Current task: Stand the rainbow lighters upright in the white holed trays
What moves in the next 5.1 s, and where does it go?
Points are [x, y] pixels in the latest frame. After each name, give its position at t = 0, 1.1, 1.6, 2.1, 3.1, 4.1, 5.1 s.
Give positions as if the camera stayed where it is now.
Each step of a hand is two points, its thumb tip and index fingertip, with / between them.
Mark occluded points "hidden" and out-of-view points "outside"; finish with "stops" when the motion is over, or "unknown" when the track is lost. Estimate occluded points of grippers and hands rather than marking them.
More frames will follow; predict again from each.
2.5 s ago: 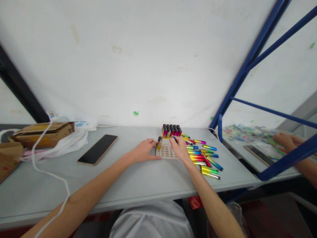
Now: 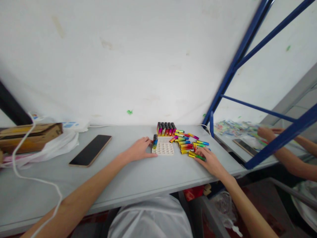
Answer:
green and gold lighter: [197, 156] [170, 137] [168, 140] [166, 139] [155, 145] stops
right hand: [195, 156]/[194, 155] [171, 126]/[169, 135] [168, 130]/[168, 143] [168, 131]/[161, 140] [152, 147]/[155, 148] [182, 133]/[180, 130] [184, 122]/[184, 121]

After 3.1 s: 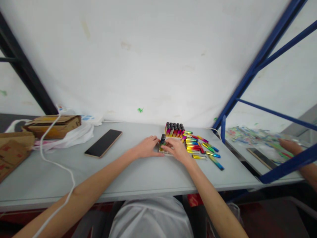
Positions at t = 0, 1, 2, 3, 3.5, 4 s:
red and gold lighter: hidden hidden [190, 128] [177, 139] [178, 137] [176, 136]
right hand: [160, 146]/[163, 147] [191, 135]/[188, 132] [195, 124]/[194, 123] [174, 135]/[176, 135] [174, 132]/[177, 143] [171, 134]/[172, 140]

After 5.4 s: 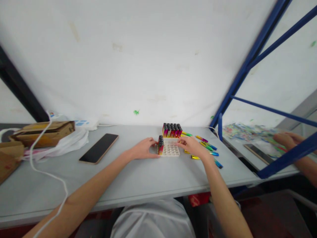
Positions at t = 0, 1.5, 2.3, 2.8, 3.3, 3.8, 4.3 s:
red and gold lighter: hidden [186, 135] [175, 142] [168, 145] [165, 144] stops
right hand: [175, 144]/[176, 147] [187, 127]/[185, 129] unknown

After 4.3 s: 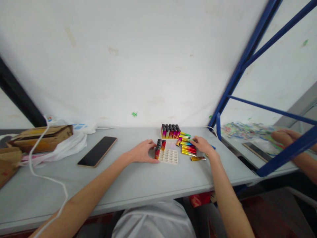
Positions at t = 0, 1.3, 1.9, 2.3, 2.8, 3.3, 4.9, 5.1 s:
green and gold lighter: hidden [173, 137] [170, 140] [165, 148] stops
right hand: [191, 141]/[191, 142] [167, 132]/[172, 141] [167, 134]/[169, 141] [164, 145]/[168, 149] [163, 150]/[167, 152] [195, 141]/[192, 140] [174, 129]/[176, 142] [173, 130]/[176, 143]

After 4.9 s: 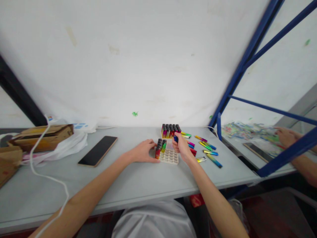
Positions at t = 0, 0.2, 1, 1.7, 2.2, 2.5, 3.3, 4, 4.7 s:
blue and gold lighter: [176, 139] [176, 139] [173, 140] [168, 148] [164, 148] stops
magenta and gold lighter: hidden hidden hidden hidden hidden hidden [190, 133] [177, 134] [170, 142]
right hand: [174, 128]/[176, 142] [174, 130]/[176, 142] [171, 131]/[173, 144] [164, 145]/[171, 149] [163, 150]/[167, 152] [175, 145]/[176, 148] [189, 131]/[190, 135] [171, 129]/[176, 140] unknown

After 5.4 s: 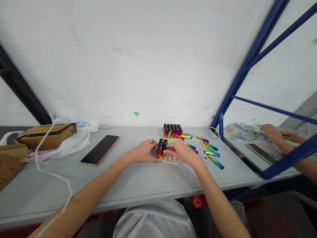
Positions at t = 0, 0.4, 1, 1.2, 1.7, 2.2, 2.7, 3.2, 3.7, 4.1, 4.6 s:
white holed tray: [170, 158] [170, 155] [170, 156] [171, 156] [170, 155] [170, 155] [170, 154] [168, 149] stops
shiny gold lighter: hidden hidden hidden hidden hidden [190, 132] [179, 138] [176, 140] [172, 146] [164, 148] [163, 147]
left hand: [161, 162]/[157, 152] [161, 162]/[158, 151] [160, 162]/[158, 151] [160, 162]/[158, 150] [161, 161]/[158, 151] [160, 162]/[157, 151] [161, 160]/[157, 151] [161, 155]/[155, 148] stops
right hand: [162, 152]/[166, 155] [178, 145]/[176, 146] [189, 132]/[189, 131] [186, 136]/[185, 132] [192, 139]/[192, 141] [194, 125]/[191, 127] [177, 126]/[173, 134] [174, 133]/[177, 143] [168, 139]/[168, 144] [164, 146]/[167, 151] [169, 145]/[173, 150]

